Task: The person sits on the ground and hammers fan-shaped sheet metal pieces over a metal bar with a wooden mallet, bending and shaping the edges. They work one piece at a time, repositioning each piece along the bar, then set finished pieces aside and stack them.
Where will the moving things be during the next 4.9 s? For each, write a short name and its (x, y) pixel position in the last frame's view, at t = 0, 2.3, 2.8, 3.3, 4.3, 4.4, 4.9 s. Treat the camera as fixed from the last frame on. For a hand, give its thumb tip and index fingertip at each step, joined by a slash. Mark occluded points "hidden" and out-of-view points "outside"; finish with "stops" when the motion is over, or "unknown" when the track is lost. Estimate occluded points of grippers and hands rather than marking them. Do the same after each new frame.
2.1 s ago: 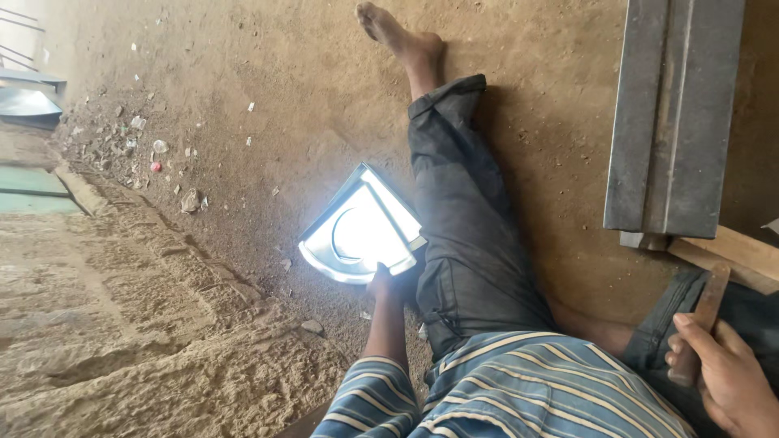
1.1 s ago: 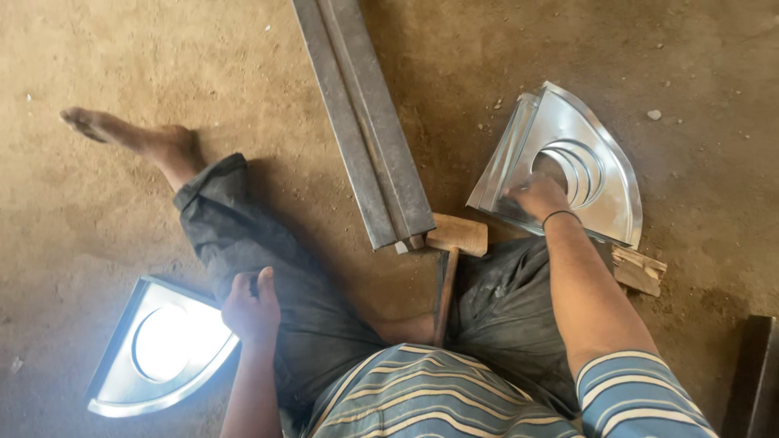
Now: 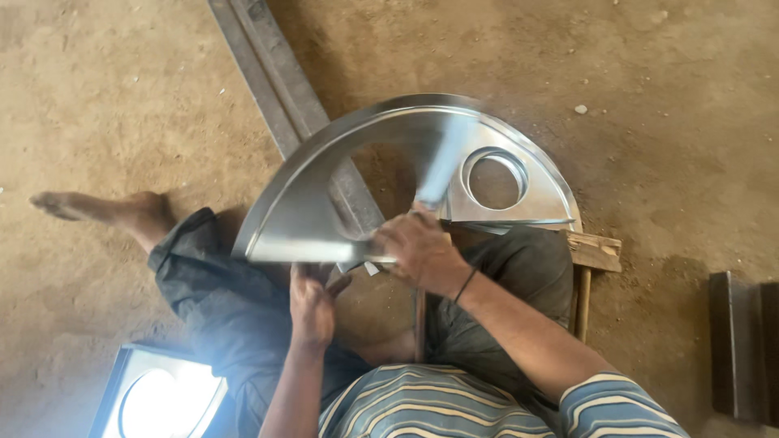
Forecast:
fan-shaped sheet metal piece with round hole: (365, 189) (304, 211) (316, 204) (314, 197) (314, 196) (319, 198) (313, 201)
wooden mallet: (421, 304) hidden (457, 182) (425, 100) (377, 178) (420, 152) (403, 226)
left hand: (311, 277)/(305, 248) (294, 230)/(299, 225) (349, 229)/(336, 221) (360, 226)/(335, 215) (354, 230)/(340, 224) (362, 224)/(359, 227) (353, 228)/(338, 218)
right hand: (391, 263)/(383, 234) (378, 214)/(377, 202) (454, 256)/(448, 258) (412, 227)/(404, 219) (407, 246)/(413, 261) (429, 250)/(426, 266) (436, 291)/(442, 297)

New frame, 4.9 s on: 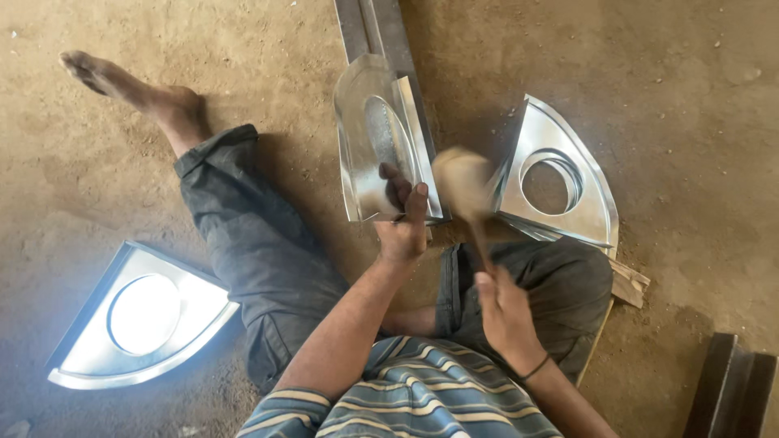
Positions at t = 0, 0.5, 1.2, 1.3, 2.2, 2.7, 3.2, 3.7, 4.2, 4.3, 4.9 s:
fan-shaped sheet metal piece with round hole: (385, 144) (387, 138) (392, 147) (397, 140) (393, 141) (398, 139) (394, 143) (397, 144) (403, 157) (402, 128) (391, 104)
wooden mallet: (467, 202) (516, 197) (529, 148) (447, 136) (454, 72) (463, 57) (447, 145) (472, 205) (474, 197) (476, 194) (478, 187)
left hand: (423, 187)/(406, 171) (431, 188)/(414, 172) (430, 196)/(407, 172) (437, 193)/(416, 172) (434, 193)/(408, 169) (435, 191)/(413, 168) (431, 192)/(412, 174) (438, 191)/(422, 200) (349, 115)/(373, 111) (370, 114)/(387, 98) (389, 135)/(385, 137)
right hand: (495, 281)/(491, 289) (502, 279)/(493, 289) (496, 222)/(488, 232) (477, 214)/(474, 216) (457, 156)/(460, 170) (462, 167)/(462, 181) (467, 226)/(476, 240) (486, 282)/(490, 288) (491, 274)/(502, 286) (494, 275)/(503, 287) (496, 268)/(501, 267)

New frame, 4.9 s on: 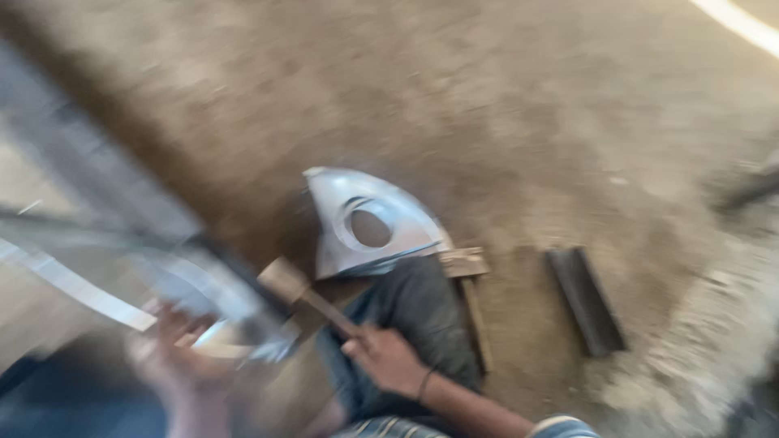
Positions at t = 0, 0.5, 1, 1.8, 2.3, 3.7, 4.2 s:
fan-shaped sheet metal piece with round hole: (152, 280) (134, 288) (122, 285) (121, 288) (133, 284) (148, 284) (146, 296)
wooden mallet: (295, 288) (249, 228) (181, 162) (317, 227) (265, 297) (236, 274) (208, 251)
left hand: (165, 308)/(167, 309) (127, 308)/(161, 312) (117, 301)/(152, 311) (97, 289)/(137, 305) (108, 282)/(145, 293) (152, 293)/(178, 300) (153, 309)/(182, 313)
right hand: (347, 346)/(357, 339) (312, 311)/(313, 319) (251, 270)/(263, 287) (321, 331)/(317, 330) (316, 358)/(326, 365) (301, 346)/(314, 357) (261, 314)/(277, 312)

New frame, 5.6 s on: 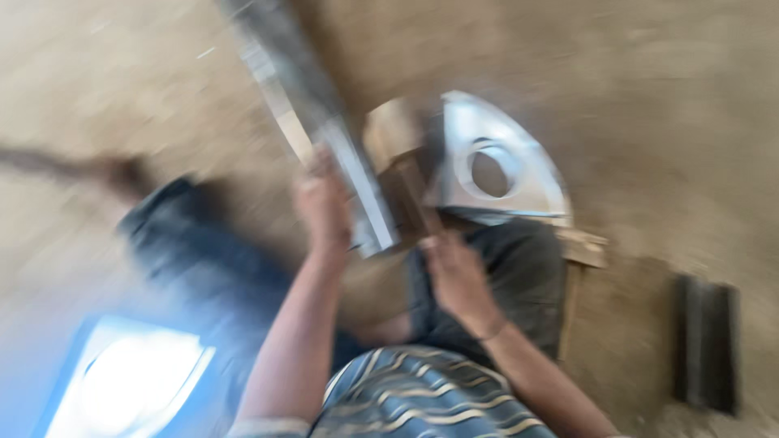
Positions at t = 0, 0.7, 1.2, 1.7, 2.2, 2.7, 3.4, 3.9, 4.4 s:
fan-shaped sheet metal piece with round hole: (319, 128) (324, 148) (325, 141) (308, 163) (323, 225) (322, 220) (323, 202) (314, 195) (316, 195)
wooden mallet: (399, 148) (427, 198) (392, 226) (446, 209) (475, 159) (453, 153) (422, 176) (489, 189) (446, 249)
left hand: (322, 152)/(337, 169) (311, 115)/(323, 136) (317, 114)/(328, 133) (284, 192)/(295, 180) (267, 221)/(261, 226) (266, 215)/(257, 221) (264, 194)/(255, 195) stops
right hand: (431, 255)/(426, 251) (446, 289)/(444, 301) (433, 298)/(439, 295) (445, 288)/(447, 295) (459, 210)/(458, 222) (428, 210)/(436, 215) (426, 239)/(435, 239) (450, 259)/(460, 264) (451, 318)/(459, 321)

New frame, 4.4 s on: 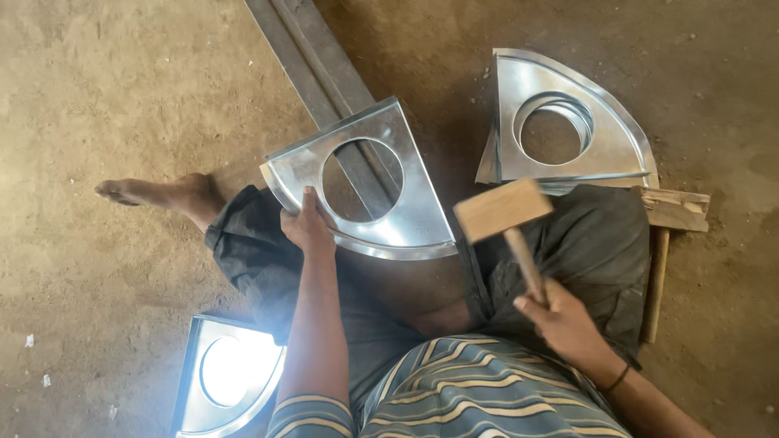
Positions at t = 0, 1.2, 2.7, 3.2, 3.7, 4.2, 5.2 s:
fan-shaped sheet metal piece with round hole: (362, 183) (360, 184) (366, 182) (363, 179) (364, 176) (364, 196) (391, 232)
wooden mallet: (506, 223) (551, 181) (548, 165) (487, 183) (480, 170) (532, 137) (456, 140)
left hand: (306, 185)/(302, 188) (318, 219)/(314, 229) (321, 212)/(320, 221) (321, 208)/(316, 217) (318, 209)/(313, 219) (318, 231)/(314, 244) (343, 262)/(337, 274)
right hand: (518, 298)/(527, 300) (534, 260)/(545, 263) (518, 255)/(528, 256) (503, 253)/(511, 253) (501, 233)/(518, 232) (499, 221)/(516, 223) (472, 208)/(481, 208)

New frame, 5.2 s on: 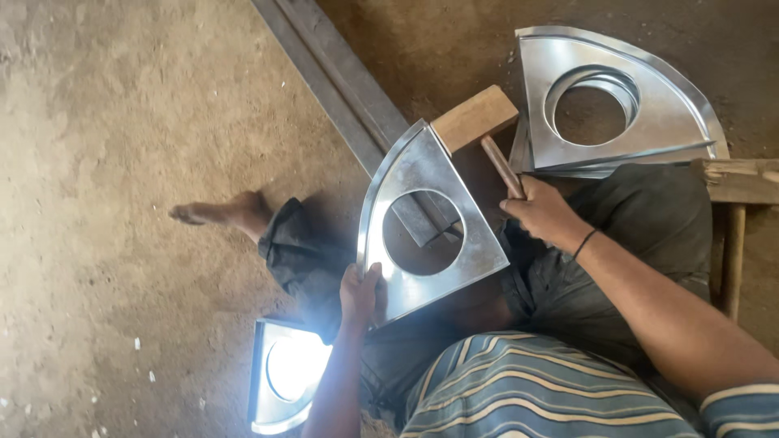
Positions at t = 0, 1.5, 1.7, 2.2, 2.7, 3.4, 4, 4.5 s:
fan-shaped sheet metal piece with round hole: (422, 231) (398, 205) (397, 208) (408, 199) (412, 198) (349, 193) (359, 178) (376, 167)
wooden mallet: (480, 130) (590, 179) (552, 206) (620, 140) (520, 148) (476, 178) (479, 195) (474, 178)
left hand: (377, 264)/(373, 275) (361, 236)/(352, 252) (359, 243)/(356, 251) (414, 257)/(413, 253) (417, 254)/(411, 247) (291, 206)/(328, 180) (314, 171)/(341, 157) (324, 162)/(348, 149)
right hand: (504, 199)/(514, 199) (566, 273)/(581, 274) (558, 291)/(567, 291) (569, 223)/(577, 228) (514, 220)/(520, 221) (518, 256)/(515, 236) (511, 272)/(509, 245) (519, 263)/(518, 231)

